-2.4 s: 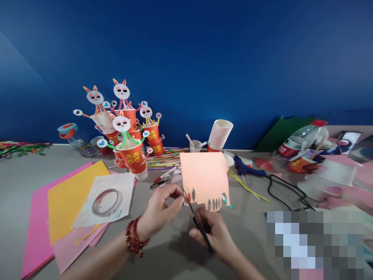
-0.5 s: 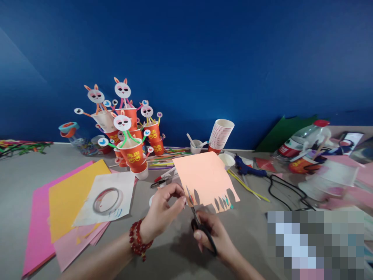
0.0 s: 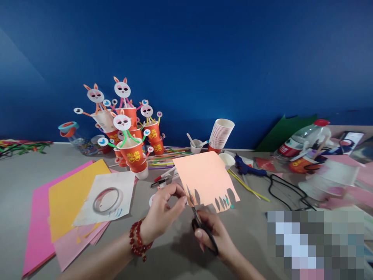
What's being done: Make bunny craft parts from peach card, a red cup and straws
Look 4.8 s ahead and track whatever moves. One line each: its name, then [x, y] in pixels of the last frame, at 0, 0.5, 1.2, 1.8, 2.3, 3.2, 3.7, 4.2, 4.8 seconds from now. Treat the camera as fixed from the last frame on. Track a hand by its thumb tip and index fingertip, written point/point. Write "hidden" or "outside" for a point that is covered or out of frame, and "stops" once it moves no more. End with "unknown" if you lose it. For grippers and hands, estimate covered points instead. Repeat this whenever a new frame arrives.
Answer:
peach card sheet: [205, 179] [203, 177] [204, 178] [200, 175] [198, 175] [196, 175] [195, 174] [193, 174] [192, 174]

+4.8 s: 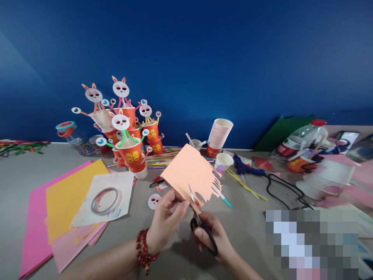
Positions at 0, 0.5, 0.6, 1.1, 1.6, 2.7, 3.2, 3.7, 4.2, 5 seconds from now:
peach card sheet: [191, 173] [190, 173] [189, 173] [190, 180] [190, 183] [191, 215] [196, 211] [194, 200] stops
black-handled scissors: [197, 218] [197, 217] [197, 217] [195, 218] [191, 218] [184, 269] [187, 257] [180, 259] [187, 220] [189, 218]
small peach and red bunny ear: [192, 205] [192, 204] [192, 204] [189, 201] [184, 199] [177, 241] [182, 234] [171, 240] [178, 204] [180, 200]
left hand: [189, 200]/[190, 201] [189, 198]/[189, 200] [189, 198]/[188, 202] [186, 196]/[183, 199] [182, 193]/[180, 196] [179, 232]/[175, 237] [182, 226]/[182, 228] [171, 237]/[167, 236] [176, 196]/[171, 178] [177, 197]/[173, 198]
right hand: [196, 230]/[196, 231] [194, 228]/[196, 231] [194, 228]/[197, 231] [194, 224]/[193, 231] [192, 213]/[187, 236] [185, 257]/outside [191, 241]/outside [186, 251]/outside [189, 227]/[181, 234] [184, 225]/[185, 230]

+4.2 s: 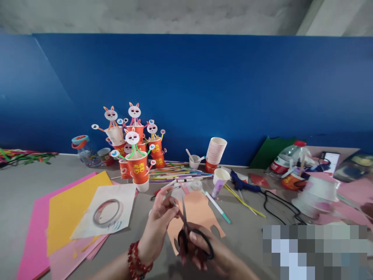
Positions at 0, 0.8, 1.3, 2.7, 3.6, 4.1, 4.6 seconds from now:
black-handled scissors: [187, 228] [189, 228] [190, 228] [190, 227] [190, 225] [202, 217] [199, 219]
small peach and red bunny ear: [179, 212] [181, 209] [184, 214] [182, 213] [179, 209] [188, 227] [187, 223]
left hand: [178, 204]/[173, 188] [178, 206]/[174, 208] [184, 215]/[182, 214] [183, 213]/[181, 211] [179, 208]/[177, 207] [188, 226]/[187, 221] [188, 217]/[185, 222]
right hand: [189, 232]/[182, 244] [185, 232]/[185, 242] [186, 230]/[188, 238] [186, 231]/[191, 242] [184, 230]/[196, 240] [187, 227]/[194, 224] [185, 231]/[193, 228]

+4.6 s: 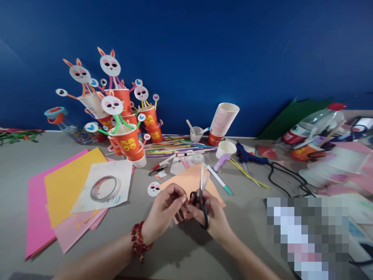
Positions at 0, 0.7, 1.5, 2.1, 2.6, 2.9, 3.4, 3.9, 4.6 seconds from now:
black-handled scissors: [200, 196] [187, 206] [186, 206] [187, 206] [197, 193] [203, 190] [202, 194] [228, 209] [216, 205]
small peach and red bunny ear: [186, 201] [180, 192] [179, 190] [179, 189] [185, 194] [188, 195] [157, 187] hidden hidden
left hand: [188, 195]/[185, 200] [180, 190]/[179, 192] [180, 191]/[179, 192] [181, 192]/[178, 191] [185, 191]/[182, 193] [191, 195]/[188, 194] [159, 183]/[155, 188] [177, 214]/[182, 216] [173, 190]/[176, 189]
right hand: [185, 209]/[194, 204] [183, 216]/[191, 216] [181, 215]/[194, 215] [181, 215]/[198, 213] [187, 198]/[198, 199] [191, 190]/[199, 193] [189, 195]/[198, 198] [221, 209]/[232, 215] [216, 208]/[222, 208]

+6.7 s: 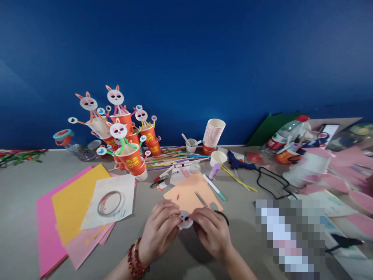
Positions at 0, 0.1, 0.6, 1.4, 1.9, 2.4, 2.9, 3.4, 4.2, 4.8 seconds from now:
round bunny face cutout: [185, 220] [183, 219] [182, 218] [172, 216] stops
purple glue stick: [214, 171] [214, 171] [214, 172] [188, 234] [198, 208] [203, 210] [193, 216] stops
purple glue stick cap: hidden hidden hidden [180, 234] [170, 185] [176, 178] stops
small peach and red bunny ear: hidden hidden hidden hidden hidden hidden [184, 214] [180, 208] [175, 206] [170, 200]
left hand: [176, 224]/[183, 225] [173, 222]/[179, 222] [179, 217]/[182, 219] [185, 241]/[185, 230] [171, 187]/[171, 184] [180, 182]/[181, 174] [200, 220]/[192, 212] [182, 210]/[182, 208] [173, 205]/[177, 207] [168, 199]/[166, 204]
right hand: [198, 220]/[189, 219] [202, 211]/[197, 209] [215, 178]/[217, 175] [182, 238]/[184, 239] [200, 211]/[199, 216] [202, 214]/[197, 209] [197, 205]/[191, 217] [196, 205]/[189, 217] [195, 208]/[192, 219] [198, 207]/[194, 216]

